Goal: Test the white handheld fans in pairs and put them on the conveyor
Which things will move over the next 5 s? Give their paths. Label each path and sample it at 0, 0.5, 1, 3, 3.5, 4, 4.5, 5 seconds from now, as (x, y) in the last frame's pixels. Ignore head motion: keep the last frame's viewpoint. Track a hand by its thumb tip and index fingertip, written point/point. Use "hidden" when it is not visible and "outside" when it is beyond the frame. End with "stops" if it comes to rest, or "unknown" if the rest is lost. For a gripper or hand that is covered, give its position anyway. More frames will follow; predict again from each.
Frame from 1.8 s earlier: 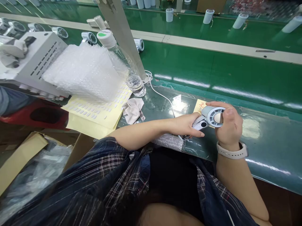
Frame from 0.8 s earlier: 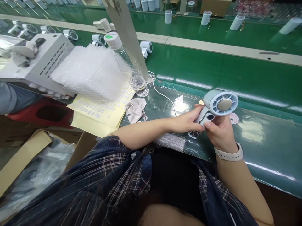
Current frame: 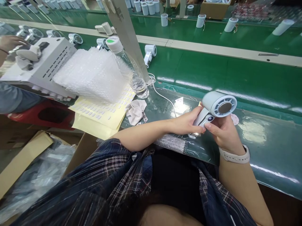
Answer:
white handheld fan: (212, 112) (224, 109) (242, 114) (250, 117) (247, 117) (244, 119) (240, 122) (235, 127)
left hand: (209, 131)/(209, 112) (212, 128)/(215, 109) (207, 126)/(217, 107) (201, 128)/(203, 121) (201, 124)/(202, 120) (199, 127)/(201, 122) (200, 127)/(204, 120) (201, 128)/(206, 120)
right hand: (204, 123)/(211, 102) (245, 112)/(235, 104) (270, 115)/(252, 95) (237, 117)/(238, 121) (233, 119)/(233, 121) unknown

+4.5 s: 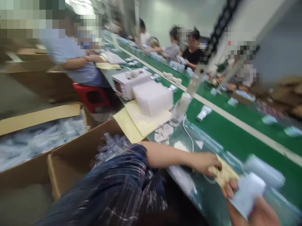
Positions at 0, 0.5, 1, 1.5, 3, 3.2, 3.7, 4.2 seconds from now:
white handheld fan: (257, 191) (252, 189) (256, 192) (254, 192) (251, 194) (248, 190) (220, 170) (217, 167)
bubble wrap bag: hidden hidden hidden (176, 108) (219, 151) (221, 151) (209, 142) (208, 136)
left hand: (214, 181)/(218, 175) (214, 181)/(222, 177) (161, 100)/(159, 95) (153, 102)/(150, 99) (212, 166)/(213, 168) (215, 161)/(214, 163) (210, 155)/(214, 154) (212, 153)/(223, 150)

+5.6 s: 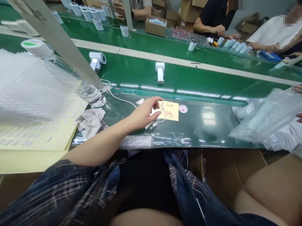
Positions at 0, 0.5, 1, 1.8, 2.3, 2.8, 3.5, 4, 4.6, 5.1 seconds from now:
white handheld fan: (160, 71) (160, 71) (165, 72) (121, 65) (121, 70) (120, 83) (103, 91) (103, 92) (104, 93) (106, 94)
white handheld fan: (97, 62) (97, 62) (97, 62) (104, 53) (115, 66) (127, 80) (118, 83) (127, 85) (126, 86) (140, 87)
white charging cable: (130, 103) (130, 103) (130, 103) (136, 109) (134, 115) (135, 125) (121, 135) (126, 135) (130, 133) (134, 133)
left hand: (159, 112)/(163, 102) (159, 129)/(165, 121) (171, 78)/(162, 76) (129, 69)/(116, 64) unknown

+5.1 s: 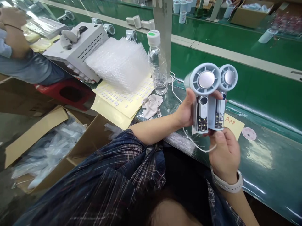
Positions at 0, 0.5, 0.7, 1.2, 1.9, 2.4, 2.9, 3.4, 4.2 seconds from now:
white handheld fan: (202, 94) (227, 99) (226, 102) (225, 104) (226, 107) (230, 109) (228, 109) (230, 113) (233, 120)
white handheld fan: (223, 92) (273, 129) (278, 130) (269, 128) (264, 129) (258, 131) (257, 130) (250, 132) (260, 140)
white charging cable: (186, 134) (190, 103) stops
left hand: (192, 81)/(219, 96) (221, 99)/(224, 106) (228, 110)/(225, 107) (224, 128)/(221, 110) (224, 129)/(223, 111) (233, 124)/(225, 112) (230, 125)/(225, 113) unknown
right hand: (216, 131)/(211, 137) (239, 135)/(241, 128) (254, 135)/(250, 128) (244, 141)/(245, 131) (242, 140)/(243, 132) (243, 138)/(237, 131) (245, 139)/(239, 131) (265, 137)/(235, 128) (268, 142)/(245, 140)

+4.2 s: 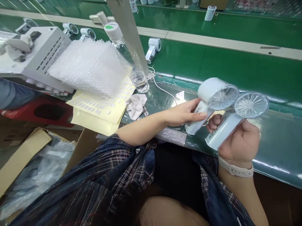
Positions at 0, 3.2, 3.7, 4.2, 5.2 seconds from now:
white handheld fan: (210, 102) (222, 107) hidden hidden (193, 107)
white handheld fan: (237, 116) (237, 108) hidden hidden (247, 111)
bubble wrap bag: hidden hidden (82, 66) (173, 91) (161, 93)
left hand: (210, 117)/(211, 110) (134, 81)/(130, 69) (76, 70)/(71, 69) (190, 115)/(190, 112) (182, 100)/(184, 94)
right hand: (244, 116)/(225, 119) (221, 116)/(239, 98) unknown

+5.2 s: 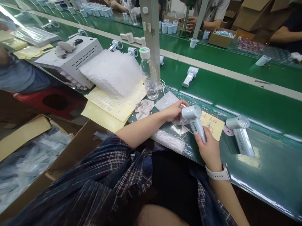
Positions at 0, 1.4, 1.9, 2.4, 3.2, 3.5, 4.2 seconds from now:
white handheld fan: (194, 119) hidden hidden outside hidden hidden hidden
white handheld fan: (241, 131) (241, 131) (241, 131) (241, 131) (196, 119) (202, 124) (195, 120)
bubble wrap bag: (168, 103) hidden hidden outside hidden hidden hidden
bubble wrap bag: hidden hidden hidden (148, 79) (175, 99) (173, 98) (156, 112)
left hand: (185, 112)/(187, 107) (198, 111)/(202, 91) unknown

